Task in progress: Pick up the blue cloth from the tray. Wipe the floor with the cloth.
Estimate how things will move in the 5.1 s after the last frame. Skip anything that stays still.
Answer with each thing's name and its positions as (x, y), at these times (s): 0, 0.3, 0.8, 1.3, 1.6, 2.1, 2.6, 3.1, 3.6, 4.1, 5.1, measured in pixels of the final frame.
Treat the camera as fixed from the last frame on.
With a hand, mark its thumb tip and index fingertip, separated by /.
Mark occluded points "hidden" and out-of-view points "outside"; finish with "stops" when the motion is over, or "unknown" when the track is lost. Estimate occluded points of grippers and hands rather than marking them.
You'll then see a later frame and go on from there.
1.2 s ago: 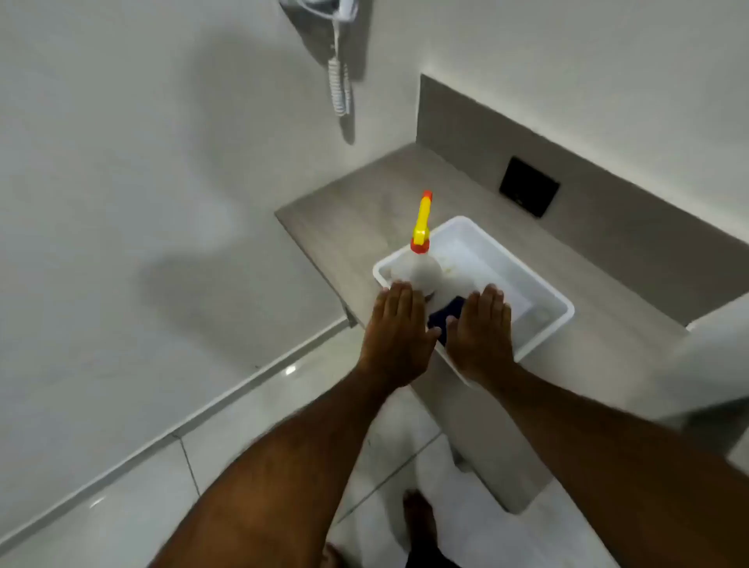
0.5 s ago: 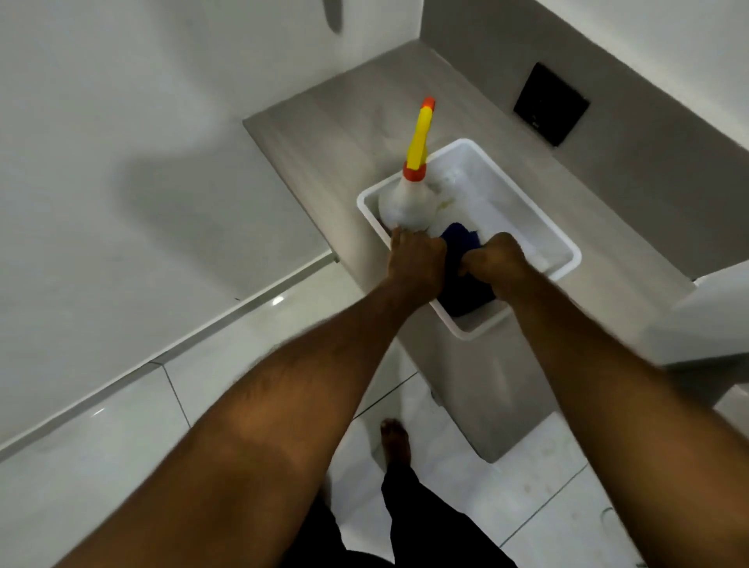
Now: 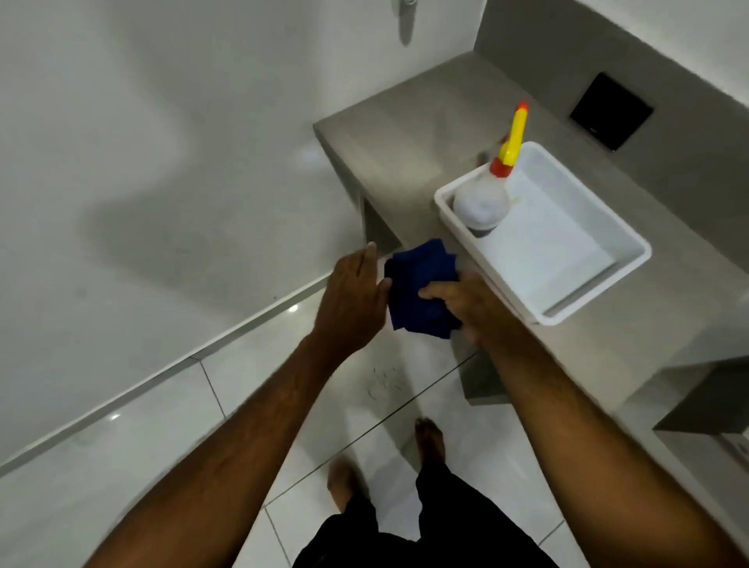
blue cloth: (423, 288) (383, 356) (391, 393) (390, 398) (389, 366) (360, 380) (350, 371) (356, 371) (370, 364) (382, 358) (394, 348)
left hand: (386, 281)/(372, 251) (321, 355)/(292, 322) (346, 419)/(328, 390) (345, 420)/(324, 383) stops
right hand: (416, 291)/(423, 277) (382, 363)/(386, 349) (395, 405)/(395, 390) (381, 409)/(387, 396) (383, 380)/(387, 361) (363, 397)/(354, 379) (352, 387)/(344, 369) (356, 391)/(349, 368) (365, 376)/(366, 358) (375, 369)/(378, 352) (393, 359)/(392, 345)

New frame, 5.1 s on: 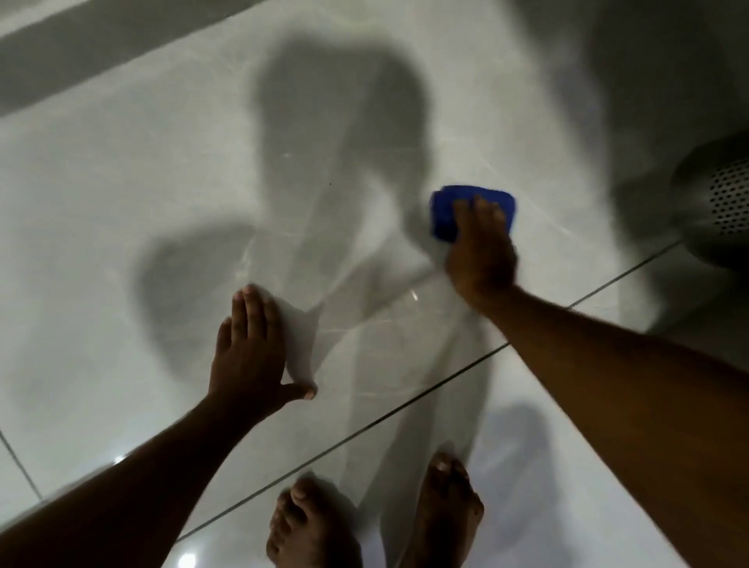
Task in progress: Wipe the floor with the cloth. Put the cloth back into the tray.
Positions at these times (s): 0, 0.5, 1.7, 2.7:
blue cloth: (472, 214) (401, 383) hidden hidden
left hand: (318, 394)/(262, 294) (306, 399)/(251, 335) unknown
right hand: (462, 244)/(461, 206) (405, 392)/(399, 372) unknown

